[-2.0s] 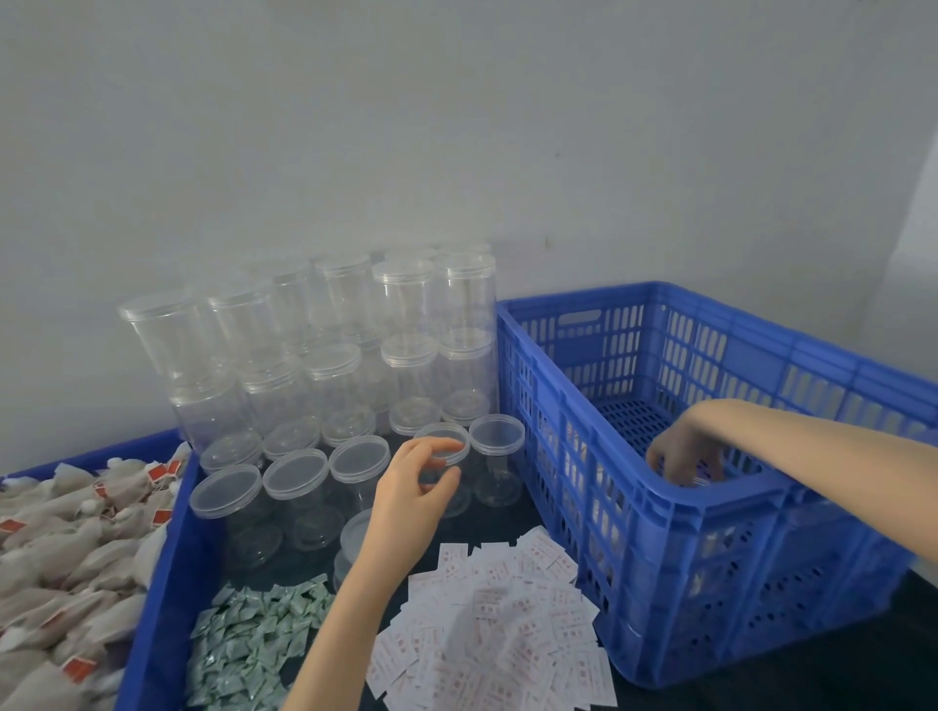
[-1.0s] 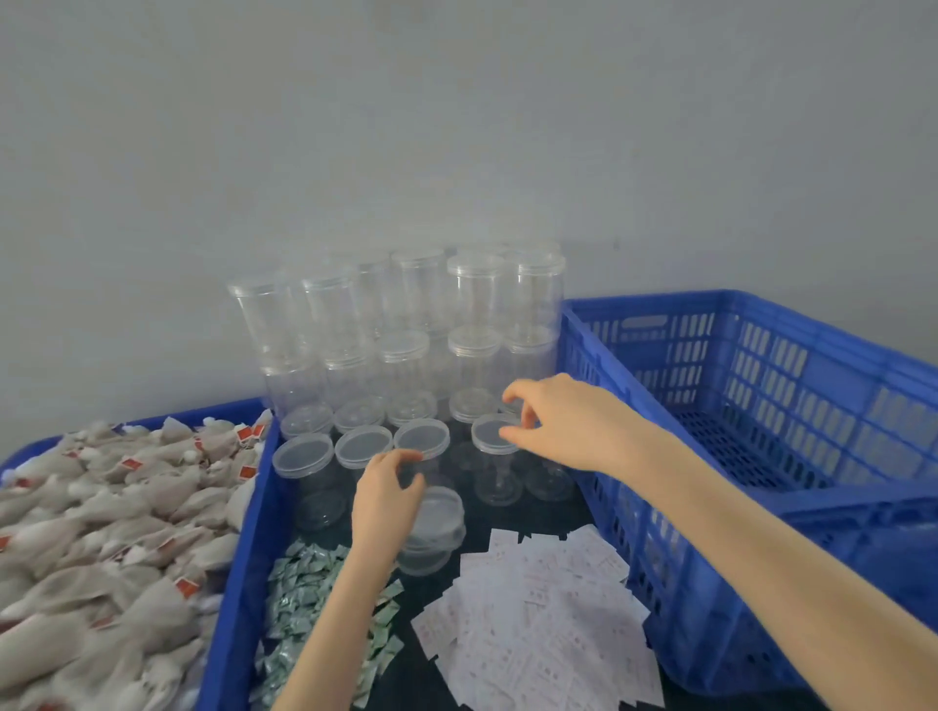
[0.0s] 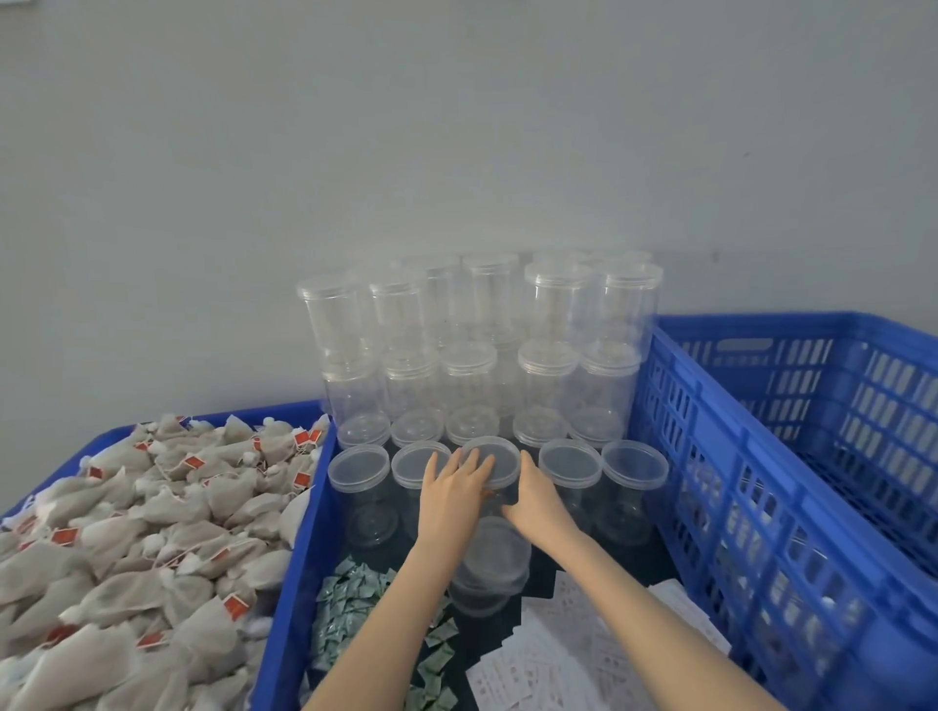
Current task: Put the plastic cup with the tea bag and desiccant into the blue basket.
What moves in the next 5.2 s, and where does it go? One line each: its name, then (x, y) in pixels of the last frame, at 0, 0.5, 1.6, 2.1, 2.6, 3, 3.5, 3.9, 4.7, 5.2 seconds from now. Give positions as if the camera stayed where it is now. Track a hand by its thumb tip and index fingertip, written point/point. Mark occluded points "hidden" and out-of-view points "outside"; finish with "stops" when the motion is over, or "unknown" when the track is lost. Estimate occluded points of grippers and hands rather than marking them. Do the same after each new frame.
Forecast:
clear plastic cup: (492, 485) (488, 469) (503, 504) (527, 487) (521, 525) (502, 548) (503, 539) (506, 546) (581, 562) (560, 571)
translucent plastic lid: (491, 460) (484, 444) (496, 472) (519, 468) (519, 504) (496, 508) (497, 508) (501, 514) (512, 534) (495, 551)
left hand: (482, 484)/(487, 451) (468, 516)/(477, 461) (528, 497)/(520, 414) (546, 493)/(492, 400) (550, 538)/(529, 430) (552, 490)/(500, 412) (547, 498)/(490, 426) (544, 518)/(478, 466) (529, 505)/(503, 495) (505, 515)/(493, 486)
right hand: (495, 505)/(512, 456) (483, 521)/(519, 468) (470, 551)/(494, 445) (488, 529)/(544, 441) (478, 564)/(532, 470) (456, 591)/(509, 492) (455, 574)/(514, 489) (469, 587)/(532, 493) (537, 591)/(603, 516) (520, 606)/(579, 527)

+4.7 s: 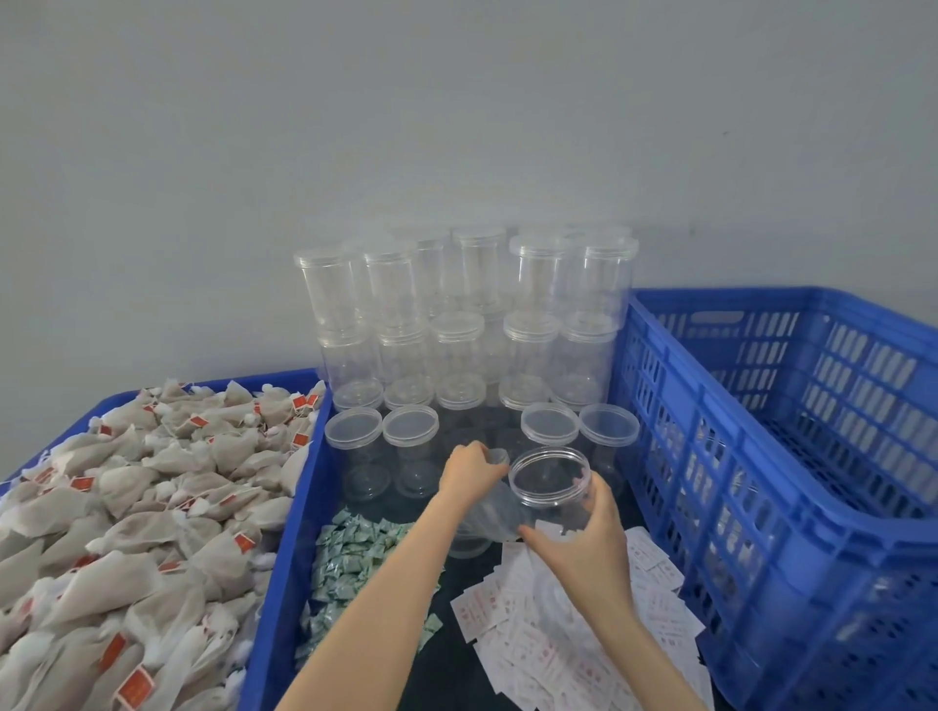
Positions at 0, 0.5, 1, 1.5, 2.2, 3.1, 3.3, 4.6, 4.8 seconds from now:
clear plastic cup: (551, 501) (533, 510) (477, 514) (349, 565) (345, 575) (354, 578) stops
translucent plastic lid: (492, 484) (477, 498) (483, 507) (490, 518) stops
white tea bag: hidden hidden hidden hidden (230, 513) (344, 569) (371, 620) stops
white tea bag: hidden hidden hidden hidden hidden hidden hidden (256, 468) (326, 499)
left hand: (509, 460)/(486, 454) (488, 469)/(477, 445) (429, 416)/(433, 407) (252, 536)/(255, 513) (214, 506)/(233, 496) (356, 561)/(362, 563) (364, 527)/(383, 538) (259, 462)/(271, 455) (333, 491)/(326, 475)
right hand: (513, 528)/(573, 465) (497, 541)/(553, 476) (438, 559)/(491, 483) (307, 641)/(366, 517) (302, 646)/(360, 529) (299, 650)/(356, 525) (308, 645)/(356, 537) (316, 663)/(367, 546) (310, 653)/(363, 536)

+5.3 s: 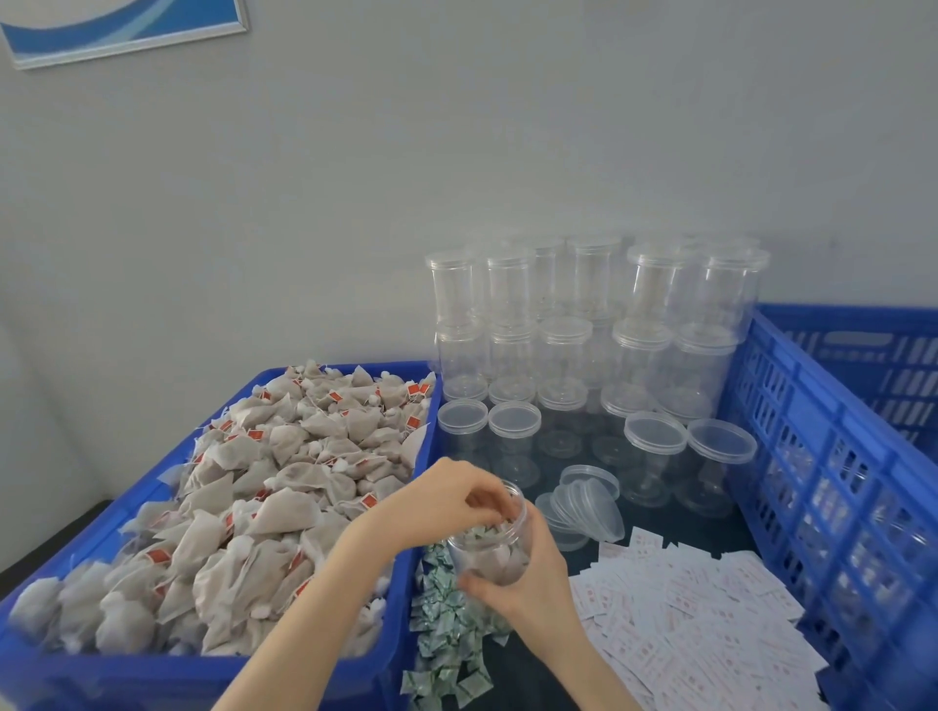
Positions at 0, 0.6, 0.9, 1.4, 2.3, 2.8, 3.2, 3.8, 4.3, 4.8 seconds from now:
clear plastic cup: (491, 538) (486, 538) (486, 541) (484, 537) (500, 534) (498, 543) (478, 544) (484, 557) (488, 543) (479, 547)
white tea bag: (490, 545) (495, 563) (494, 565) (492, 562) hidden hidden hidden hidden hidden hidden
white tea bag: hidden hidden (375, 465) (425, 426) (502, 540) (499, 547) (480, 548) hidden hidden hidden
white tea bag: hidden hidden hidden hidden hidden (381, 487) (418, 446) (488, 574) (488, 542) (480, 544)
white tea bag: hidden hidden hidden hidden hidden hidden hidden (297, 481) (294, 480) (457, 460)
left hand: (500, 516)/(519, 518) (395, 488)/(408, 479) (392, 486)/(394, 474) (430, 422)/(444, 394) (429, 463)/(448, 458) (377, 497)/(389, 491) (413, 417)/(425, 421) (480, 554)/(483, 568) (310, 514)/(312, 489) (478, 464)/(484, 446)
right hand: (451, 580)/(493, 496) (455, 590)/(490, 512) (454, 591)/(492, 514) (454, 591)/(489, 509) (461, 583)/(508, 499) (460, 595)/(501, 514) (443, 600)/(484, 513) (441, 614)/(491, 514) (449, 600)/(492, 516) (441, 598)/(482, 516)

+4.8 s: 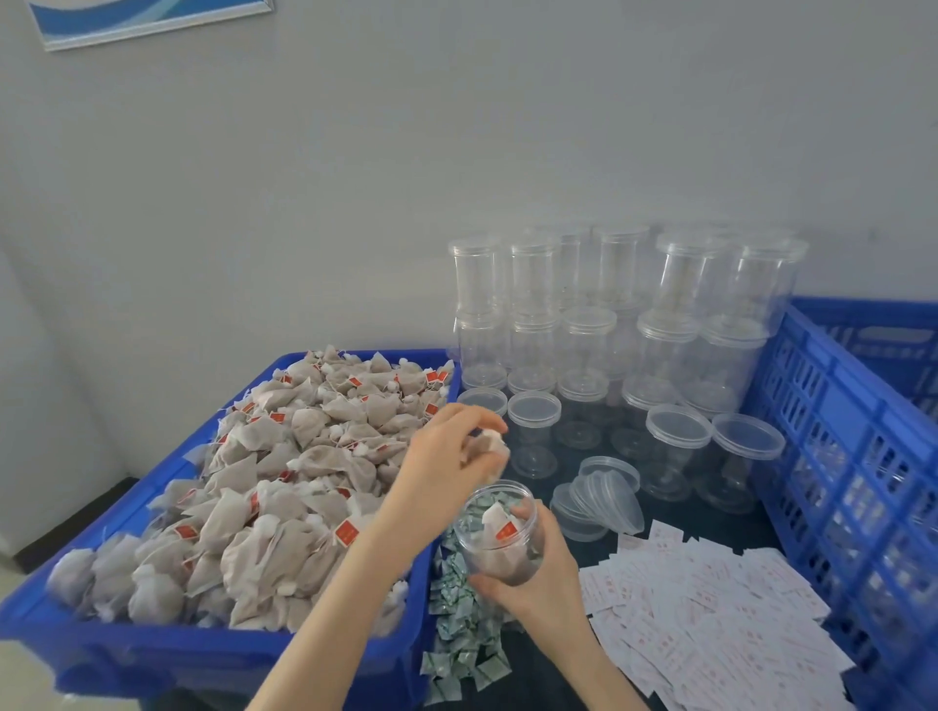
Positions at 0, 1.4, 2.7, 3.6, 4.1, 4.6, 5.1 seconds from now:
clear plastic cup: (500, 534) (609, 549) (636, 573) (770, 560) (747, 560) (749, 561) (737, 563)
white tea bag: (485, 446) (612, 551) (649, 569) (782, 569) (758, 566) (760, 567) (749, 568)
green desiccant packet: hidden (486, 536) (621, 559) (753, 546) (731, 544) (733, 547) (723, 549)
white printed paper slip: hidden hidden hidden hidden (656, 582) (649, 568) (645, 539)
left hand: (502, 451)/(509, 433) (489, 553)/(494, 551) (621, 533)/(632, 536) (664, 592)/(653, 570) (672, 600)/(660, 581) (652, 566)/(660, 569) (633, 523)/(637, 513)
right hand: (462, 582)/(503, 503) (568, 589)/(617, 519) (588, 609)/(635, 532) (715, 594)/(796, 537) (702, 602)/(765, 533) (701, 601)/(772, 533) (692, 604)/(757, 533)

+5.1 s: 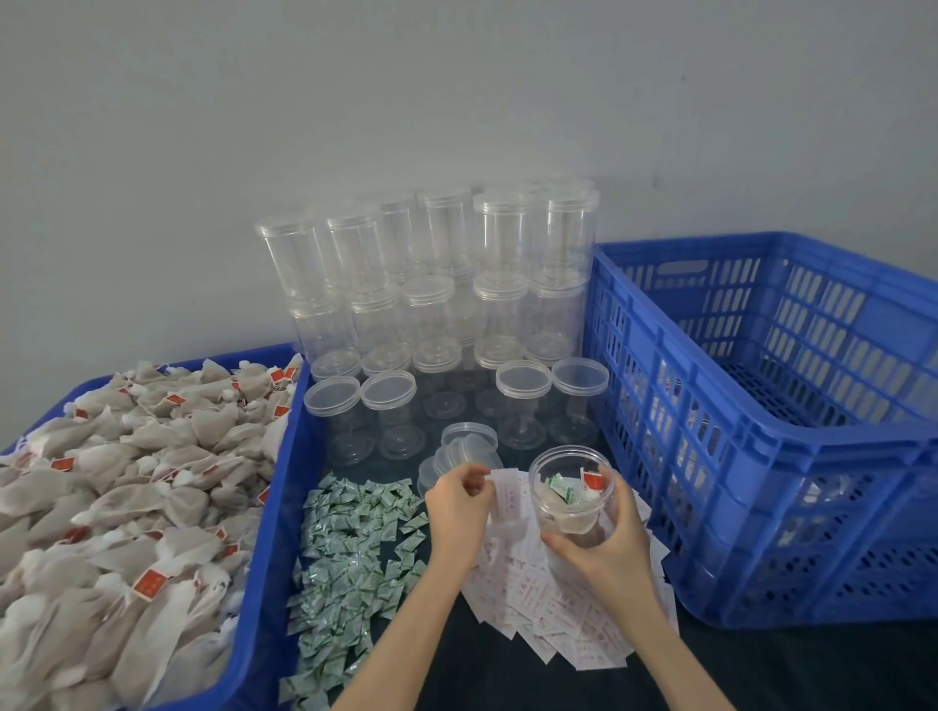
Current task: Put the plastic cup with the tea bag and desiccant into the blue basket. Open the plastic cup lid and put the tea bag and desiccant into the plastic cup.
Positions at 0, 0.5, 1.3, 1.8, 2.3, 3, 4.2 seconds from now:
clear plastic cup: (572, 495) (575, 494) (563, 503) (547, 468) (552, 417) (742, 245) (793, 448)
white tea bag: (573, 500) (577, 500) hidden hidden hidden (736, 251) hidden
green desiccant packet: (560, 487) (565, 486) hidden hidden (538, 402) hidden hidden
white printed paper slip: (500, 494) (497, 508) (555, 500) (549, 461) (561, 412) hidden hidden
left hand: (487, 482)/(490, 471) (496, 497)/(493, 507) (549, 475)/(553, 459) (568, 484)/(520, 396) (570, 445)/(543, 361) (605, 360)/(624, 340) (606, 352)/(625, 344)
right hand: (539, 544)/(586, 465) (540, 541)/(589, 463) (522, 554)/(564, 470) (530, 511)/(555, 429) (515, 425)/(537, 333) (746, 204)/(791, 166) (753, 441)/(720, 417)

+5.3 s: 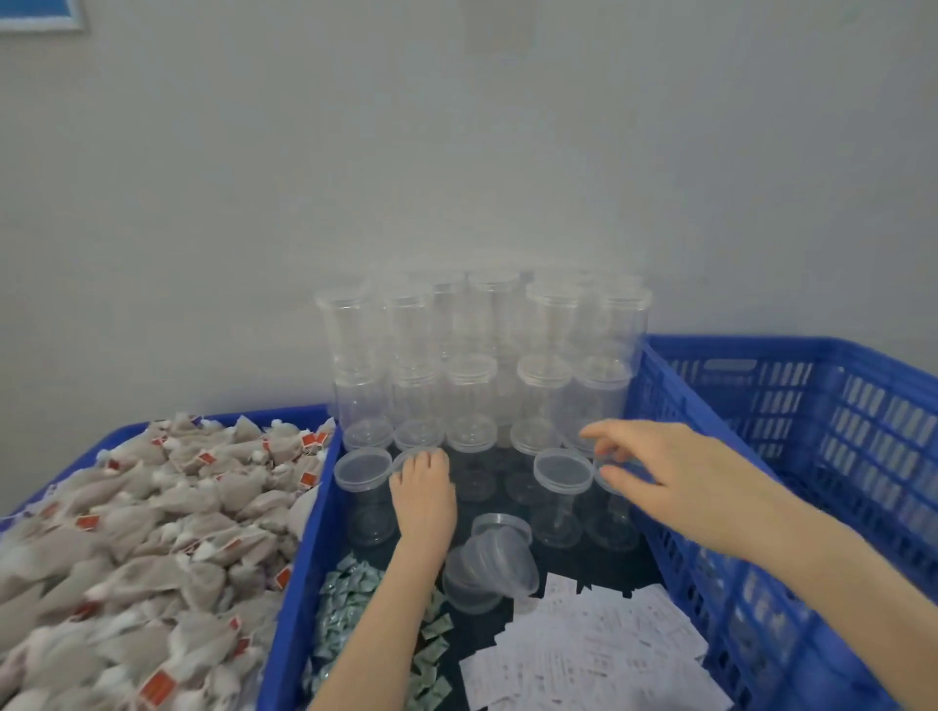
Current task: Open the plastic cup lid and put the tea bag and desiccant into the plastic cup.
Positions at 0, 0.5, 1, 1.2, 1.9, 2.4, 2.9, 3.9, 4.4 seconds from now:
clear plastic cup: (422, 491) (424, 493) (475, 508) (481, 528) (502, 542) (480, 547) (478, 558) (490, 554) (491, 558)
translucent plastic lid: (421, 462) (423, 467) (471, 476) (475, 495) (495, 511) (472, 515) (470, 531) (486, 527) (485, 532)
left hand: (452, 475)/(439, 444) (439, 483)/(430, 451) (498, 534)/(479, 487) (506, 517)/(492, 449) (534, 512)/(485, 459) (511, 527)/(455, 462) (507, 561)/(460, 456) (502, 560)/(449, 466) (509, 563)/(450, 472)
right hand: (594, 463)/(569, 427) (493, 566)/(479, 540) (452, 540)/(494, 457) (445, 566)/(481, 493) (455, 572)/(499, 527) (433, 586)/(461, 544) (430, 614)/(470, 553) (446, 598)/(492, 542) (451, 599)/(484, 549)

